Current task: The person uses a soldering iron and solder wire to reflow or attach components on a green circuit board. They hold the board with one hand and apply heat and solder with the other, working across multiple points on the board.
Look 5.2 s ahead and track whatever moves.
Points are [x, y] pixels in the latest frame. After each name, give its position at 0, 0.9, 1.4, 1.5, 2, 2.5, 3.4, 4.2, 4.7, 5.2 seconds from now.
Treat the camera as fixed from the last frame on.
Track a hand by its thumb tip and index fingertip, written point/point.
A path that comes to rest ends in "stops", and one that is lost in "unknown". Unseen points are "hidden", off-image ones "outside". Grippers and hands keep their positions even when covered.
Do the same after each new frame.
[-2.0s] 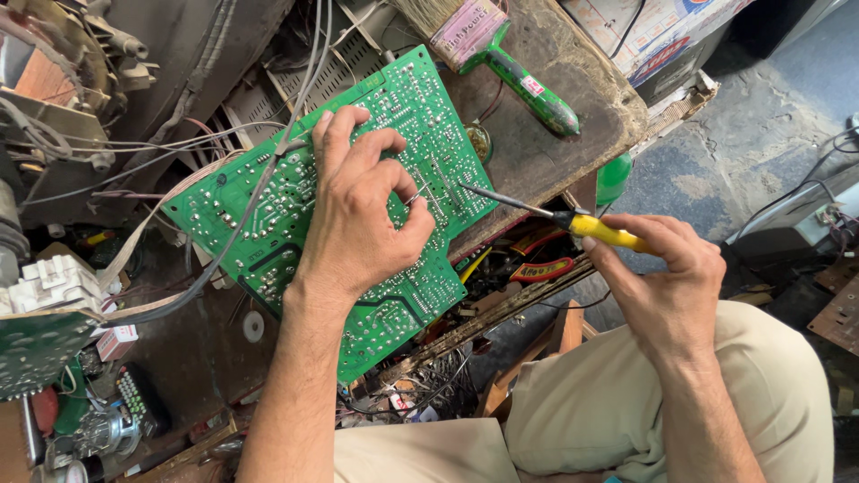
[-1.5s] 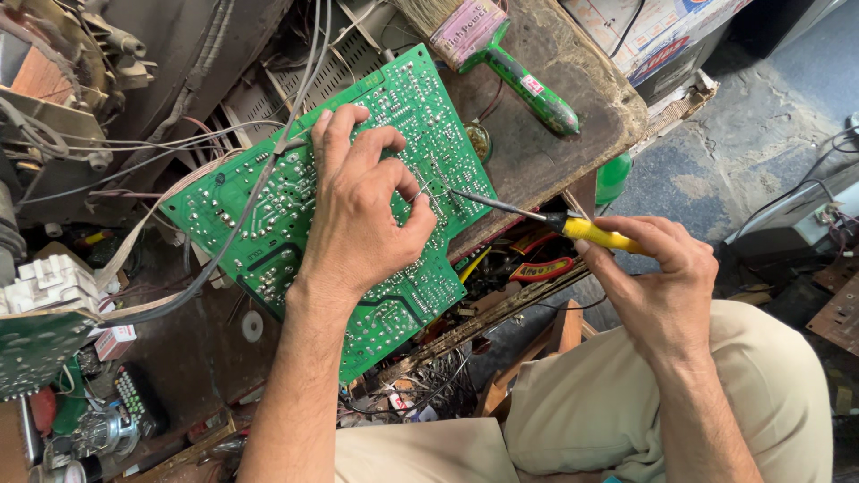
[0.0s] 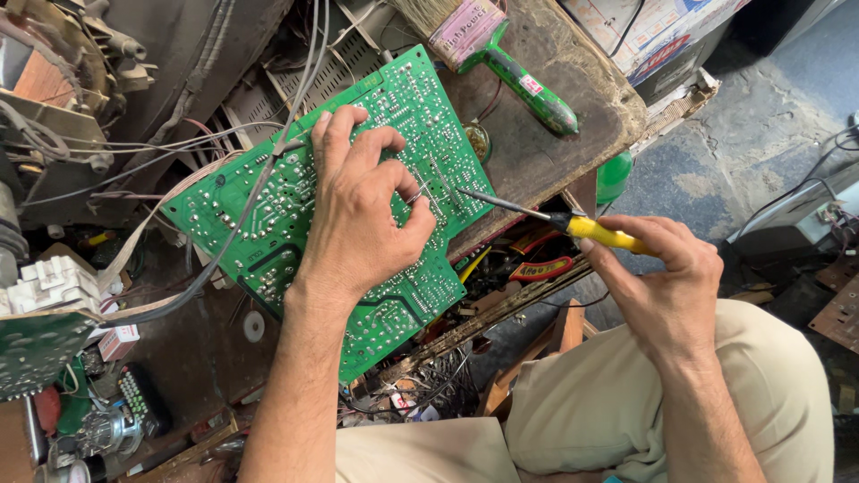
yellow-handled soldering iron: [568, 223] [564, 224] [562, 226] [570, 222] [594, 213] [601, 202] [594, 230] [570, 239] [560, 239] [557, 239]
thin silver solder wire: [419, 195] [421, 192] [419, 190] [416, 191] [397, 210] [425, 182] [403, 219] [413, 211] stops
left hand: [419, 198]/[403, 205] [421, 195]/[404, 203] [419, 193]/[402, 199] [417, 195]/[402, 199] [402, 215]/[384, 216] [433, 183]/[416, 177] [408, 219]/[394, 217] [417, 215]/[401, 213] stops
right hand: [587, 243]/[608, 219] [581, 245]/[601, 221] [583, 245]/[601, 223] [590, 242]/[608, 219] [615, 236]/[636, 211] [614, 235]/[633, 213] [612, 250]/[632, 223] [591, 257]/[610, 235] [579, 258]/[598, 235] [578, 259]/[594, 236]

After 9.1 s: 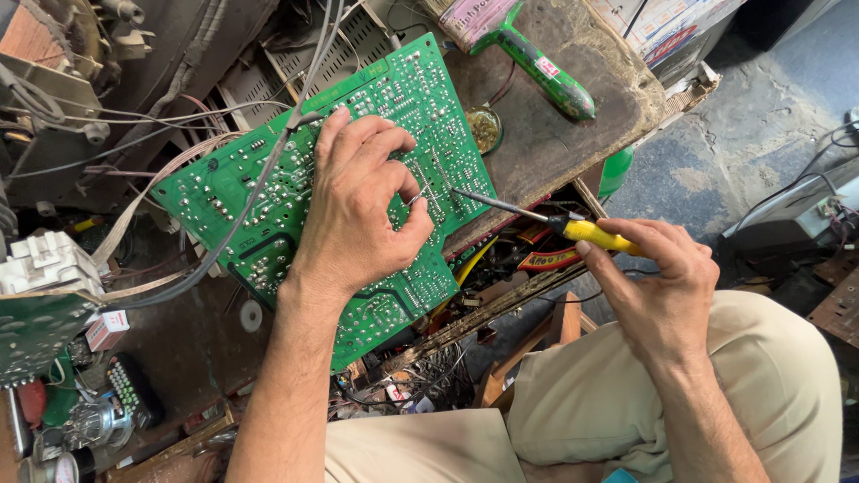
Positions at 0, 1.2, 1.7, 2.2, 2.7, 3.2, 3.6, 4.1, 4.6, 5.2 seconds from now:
yellow-handled soldering iron: [565, 227] [591, 224] [568, 229] [561, 228] [578, 226] [671, 181] [570, 144] [575, 236] [563, 235] [568, 237]
right hand: [584, 247]/[603, 225] [607, 244]/[629, 222] [588, 249]/[608, 228] [581, 248]/[600, 226] [594, 247]/[616, 229] [700, 214]/[722, 187] [602, 165]/[617, 140] [594, 257]/[613, 235] [578, 257]/[595, 233] [585, 258]/[604, 239]

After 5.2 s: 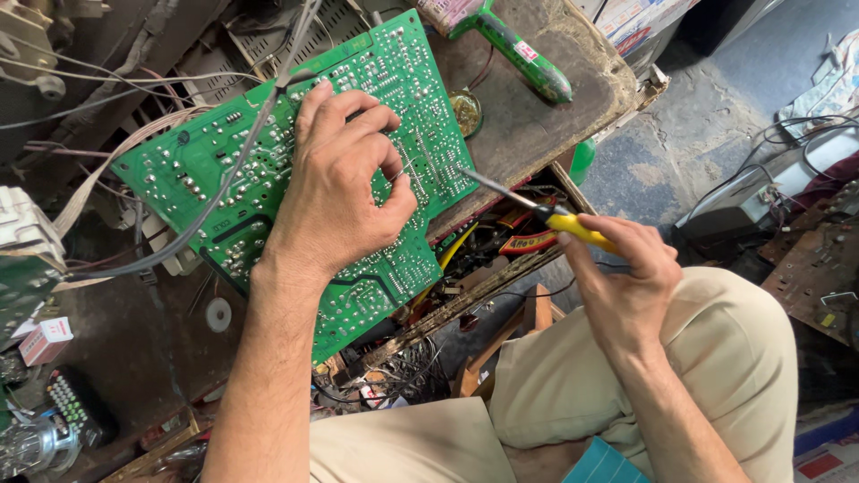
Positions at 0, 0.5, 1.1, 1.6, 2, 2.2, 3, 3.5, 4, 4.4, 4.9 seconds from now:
yellow-handled soldering iron: [549, 219] [546, 221] [540, 218] [564, 219] [546, 219] [539, 215] [625, 179] [576, 112] [555, 216] [549, 214] [544, 217]
right hand: [565, 238]/[584, 218] [561, 240]/[580, 219] [557, 238]/[573, 218] [577, 239]/[596, 219] [561, 239]/[580, 218] [556, 237]/[574, 216] [675, 210]/[697, 186] [605, 134]/[618, 113] [571, 234]/[589, 214] [564, 232]/[582, 212] [561, 236]/[576, 212]

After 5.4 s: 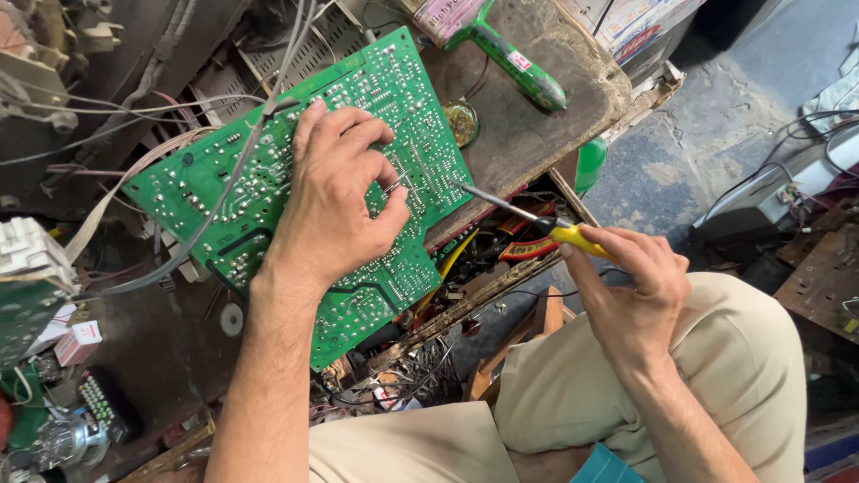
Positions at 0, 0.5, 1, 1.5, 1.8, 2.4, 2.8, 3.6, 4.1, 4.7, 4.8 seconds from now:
yellow-handled soldering iron: [553, 231] [539, 224] [549, 208] [658, 215] [592, 164] [580, 156] [554, 169] [536, 150] [607, 202] [499, 312] [493, 315]
green circuit board: [318, 195] [319, 190] [314, 193] [312, 198] [311, 196] [308, 197] [307, 195] [305, 196] [314, 184] [341, 186] [339, 186]
right hand: [568, 250]/[587, 231] [555, 244]/[571, 222] [570, 229]/[582, 205] [674, 239]/[692, 209] [623, 180]/[633, 167] [606, 167]/[623, 146] [582, 182]/[594, 161] [575, 161]/[574, 135] [606, 250]/[618, 218] [506, 344]/[513, 320] [497, 347]/[505, 324]

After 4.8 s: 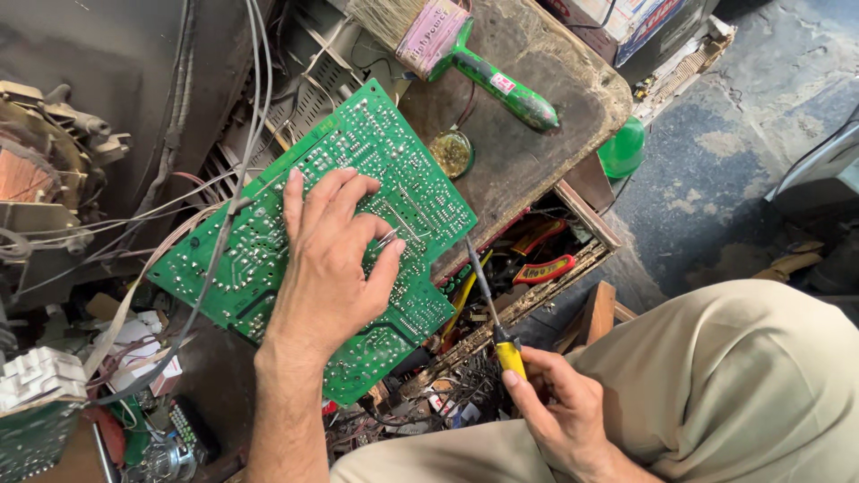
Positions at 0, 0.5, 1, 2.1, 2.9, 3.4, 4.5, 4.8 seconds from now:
yellow-handled soldering iron: [505, 343] [486, 347] [473, 346] [462, 339] [458, 339] [488, 345] [535, 177] [540, 173]
thin silver solder wire: [391, 236] [389, 242] [389, 239] [391, 243] [393, 244] [374, 231] [351, 216] [355, 216]
green circuit board: [326, 246] [321, 255] [318, 255] [314, 255] [313, 255] [305, 254] stops
left hand: [399, 248]/[385, 240] [397, 249]/[383, 249] [397, 245]/[382, 242] [399, 250]/[382, 247] [401, 250]/[384, 247] [383, 236]/[367, 228] [359, 219]/[344, 209] [359, 219]/[346, 210]
right hand: [510, 377]/[518, 353] [489, 380]/[498, 360] [478, 381]/[485, 364] [466, 371]/[474, 356] [460, 373]/[470, 357] [489, 379]/[496, 360] [561, 205]/[567, 165] [566, 191]/[588, 159]

